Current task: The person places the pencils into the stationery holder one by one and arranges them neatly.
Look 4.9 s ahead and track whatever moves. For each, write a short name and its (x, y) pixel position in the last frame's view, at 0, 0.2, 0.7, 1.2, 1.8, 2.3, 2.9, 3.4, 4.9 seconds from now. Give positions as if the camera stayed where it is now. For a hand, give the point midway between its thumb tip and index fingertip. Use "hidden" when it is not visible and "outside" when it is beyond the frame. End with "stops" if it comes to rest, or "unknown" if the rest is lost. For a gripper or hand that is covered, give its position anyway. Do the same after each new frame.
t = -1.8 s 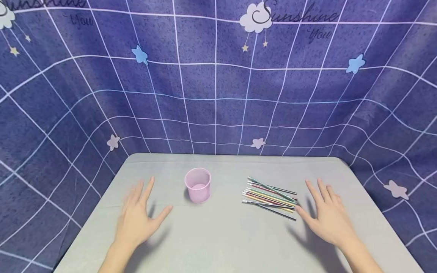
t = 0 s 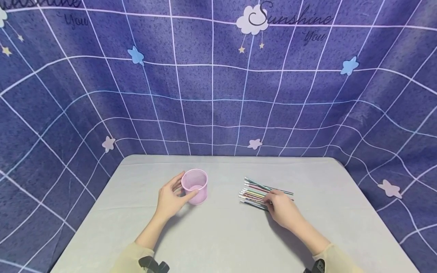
dark striped pencil: (265, 202) (265, 193) (251, 157) (218, 153) (196, 162) (189, 170) (187, 172) stops
right hand: (261, 203) (261, 193) (248, 160) (213, 156) (192, 163) (185, 171) (183, 174) (185, 174) (262, 171)

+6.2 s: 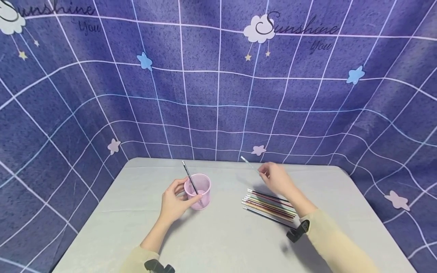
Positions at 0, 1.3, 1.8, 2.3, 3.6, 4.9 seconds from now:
teal green pencil: (262, 171) (203, 163) (195, 172) (194, 176) stops
right hand: (255, 173) (199, 164) (192, 173) (192, 177) (235, 163) (268, 195)

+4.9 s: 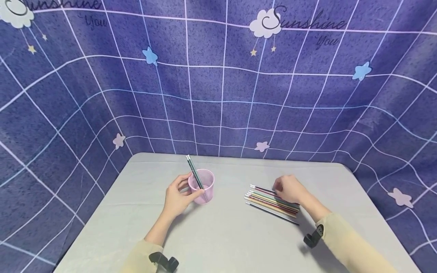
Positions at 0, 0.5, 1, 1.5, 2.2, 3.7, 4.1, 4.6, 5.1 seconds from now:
dark blue pencil: (274, 192) (274, 192) (274, 189) (266, 173) (237, 157) (207, 159) (200, 167) stops
right hand: (270, 190) (270, 193) (271, 189) (263, 174) (233, 160) (203, 162) (198, 170) (198, 173) (197, 175)

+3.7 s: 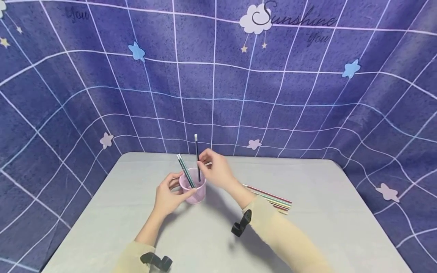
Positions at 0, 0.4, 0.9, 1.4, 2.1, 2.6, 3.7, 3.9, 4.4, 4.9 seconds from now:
dark blue pencil: (198, 158) (191, 166) (189, 168) stops
red pencil: (268, 193) (268, 193) (268, 193) (268, 193) (268, 193) (268, 193) (268, 193) (268, 193) (265, 193) (264, 185)
right hand: (194, 161) (189, 170) (190, 173) (188, 174) (198, 162) (224, 154) (259, 184) (258, 188) (257, 192) (257, 184)

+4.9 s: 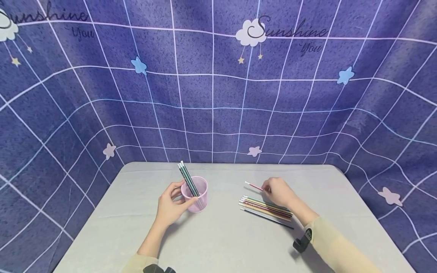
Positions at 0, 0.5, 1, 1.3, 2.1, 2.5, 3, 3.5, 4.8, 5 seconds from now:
red pencil: (266, 192) (254, 174) (235, 161) (224, 160) (203, 167) (199, 172) (194, 177) stops
right hand: (259, 191) (248, 173) (229, 161) (220, 159) (199, 167) (194, 173) (190, 178) (190, 178) (229, 160) (238, 163)

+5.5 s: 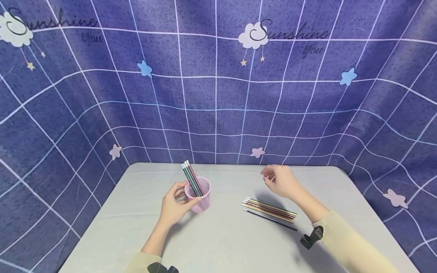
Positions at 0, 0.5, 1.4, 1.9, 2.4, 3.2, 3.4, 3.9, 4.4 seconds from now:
green pencil: (272, 206) (272, 206) (271, 204) (269, 199) (258, 176) (221, 161) (211, 161) (202, 172) (198, 177)
right hand: (259, 176) (264, 193) (263, 205) (264, 200) (254, 177) (217, 162) (207, 162) (199, 172) (195, 178)

